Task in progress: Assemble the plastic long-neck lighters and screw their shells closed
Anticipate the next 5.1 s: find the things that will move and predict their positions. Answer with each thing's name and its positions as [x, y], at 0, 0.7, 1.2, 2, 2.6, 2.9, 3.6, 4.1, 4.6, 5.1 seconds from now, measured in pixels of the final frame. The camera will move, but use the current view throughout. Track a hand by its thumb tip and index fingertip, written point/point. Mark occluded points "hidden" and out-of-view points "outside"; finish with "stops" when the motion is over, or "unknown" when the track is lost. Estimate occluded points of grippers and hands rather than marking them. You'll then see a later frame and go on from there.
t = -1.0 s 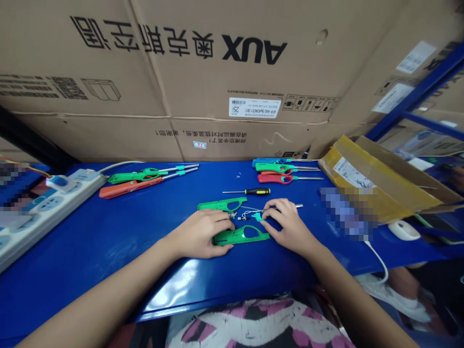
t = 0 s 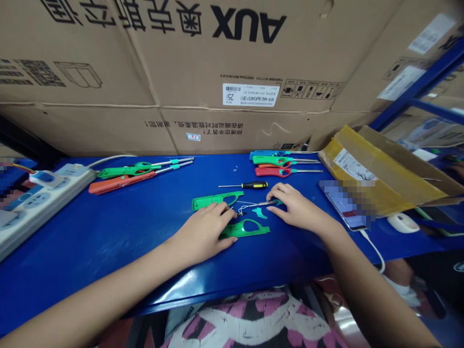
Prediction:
metal lighter neck with wires: [276, 202] [276, 214] [276, 217] [276, 217] [277, 217] [276, 217] [277, 217] [270, 219] stops
left hand: [234, 238]/[236, 221] [238, 230]/[240, 219] [237, 228]/[241, 212] [237, 229]/[241, 212] [237, 230]/[242, 211] [244, 231]/[241, 220] [238, 222]/[240, 221] [237, 219]/[240, 215] [241, 223]/[243, 219] [241, 226]/[250, 220]
right hand: [270, 206]/[269, 204] [275, 218]/[271, 216] [275, 222]/[269, 220] [275, 217]/[269, 218] [274, 217]/[273, 221] [274, 217]/[273, 222] [275, 217]/[273, 222] [265, 211]/[258, 204] [259, 211]/[256, 205] [259, 208]/[256, 205]

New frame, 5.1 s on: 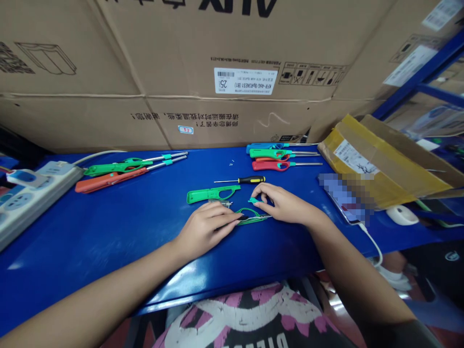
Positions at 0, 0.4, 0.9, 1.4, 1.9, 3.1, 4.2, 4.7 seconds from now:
teal plastic trigger: [254, 201] [253, 203] [255, 202] [257, 207] [258, 212] [254, 206] [247, 218] [243, 218]
right hand: [255, 204]/[253, 201] [254, 209]/[248, 203] [258, 208]/[253, 205] [256, 209]/[249, 215] [258, 221]/[251, 223] [254, 210]/[238, 201] [249, 226]/[245, 216] [244, 225]/[241, 217]

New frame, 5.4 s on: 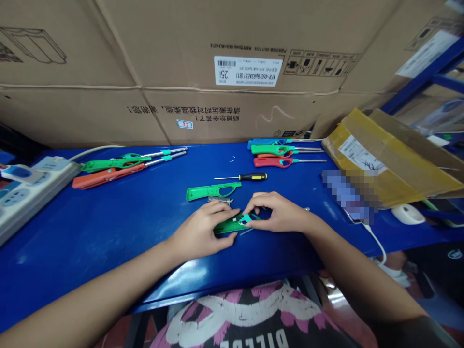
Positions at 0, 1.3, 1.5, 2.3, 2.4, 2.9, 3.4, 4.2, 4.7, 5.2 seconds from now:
green lighter shell half: [234, 225] [234, 222] [234, 221] [238, 217] [237, 216] [237, 214] [235, 212] [236, 214] stops
metal lighter neck with wires: [305, 209] [297, 206] [297, 205] [298, 202] [298, 202] [286, 204] [275, 204] [272, 209] [272, 212] [279, 213]
teal plastic trigger: [245, 219] [242, 216] [242, 214] [244, 215] [243, 215] [239, 212] [235, 211] [236, 213] stops
left hand: [236, 232]/[243, 212] [238, 230]/[239, 218] [237, 228]/[237, 218] [238, 222]/[241, 211] [238, 220]/[240, 212] [235, 215]/[238, 213] [231, 209]/[236, 208] [231, 211]/[241, 206] stops
right hand: [247, 226]/[246, 219] [243, 219]/[240, 214] [243, 220]/[238, 211] [252, 218]/[250, 213] [252, 218]/[250, 214] [250, 220]/[245, 213] [261, 209]/[261, 209] [263, 215]/[259, 212] [262, 213]/[259, 216] [260, 216]/[259, 218]

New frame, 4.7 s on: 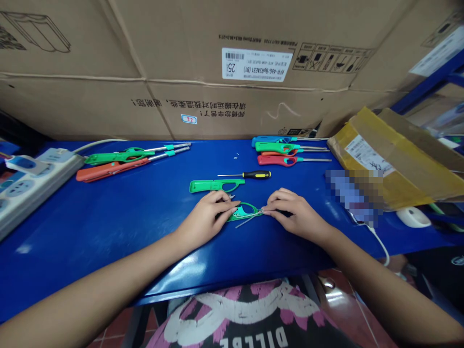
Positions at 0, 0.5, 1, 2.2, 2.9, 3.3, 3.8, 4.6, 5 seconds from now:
metal lighter neck with wires: [276, 211] [283, 212] [282, 213] [291, 212] stops
clear gas tank with valve: hidden hidden hidden [218, 201] [221, 207] [221, 214] stops
left hand: [236, 210]/[243, 206] [235, 211]/[244, 205] [245, 230]/[240, 214] [222, 201]/[225, 197] [224, 210]/[235, 206] [224, 217]/[235, 214] stops
right hand: [265, 211]/[262, 214] [263, 214]/[262, 216] [261, 213]/[263, 216] [244, 217]/[244, 220] [245, 214]/[241, 215] [244, 214]/[242, 217] stops

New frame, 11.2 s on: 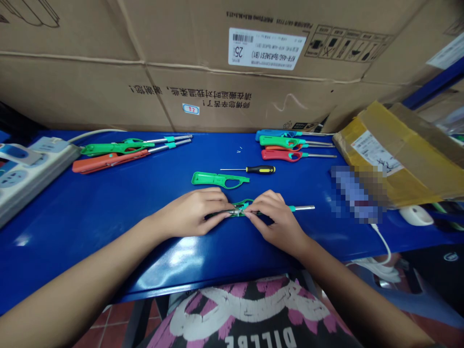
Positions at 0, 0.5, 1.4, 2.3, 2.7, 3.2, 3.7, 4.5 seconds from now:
left hand: [229, 215]/[240, 213] [230, 216]/[239, 213] [231, 216]/[241, 213] [233, 215]/[243, 213] [235, 215]/[244, 212] [231, 211]/[243, 206] [234, 213]/[244, 210] [234, 211]/[241, 203]
right hand: [246, 213]/[245, 216] [246, 213]/[245, 216] [246, 212]/[246, 215] [248, 210]/[247, 215] [248, 210]/[247, 215] [248, 211]/[245, 212] [248, 211]/[246, 215] [249, 210]/[247, 202]

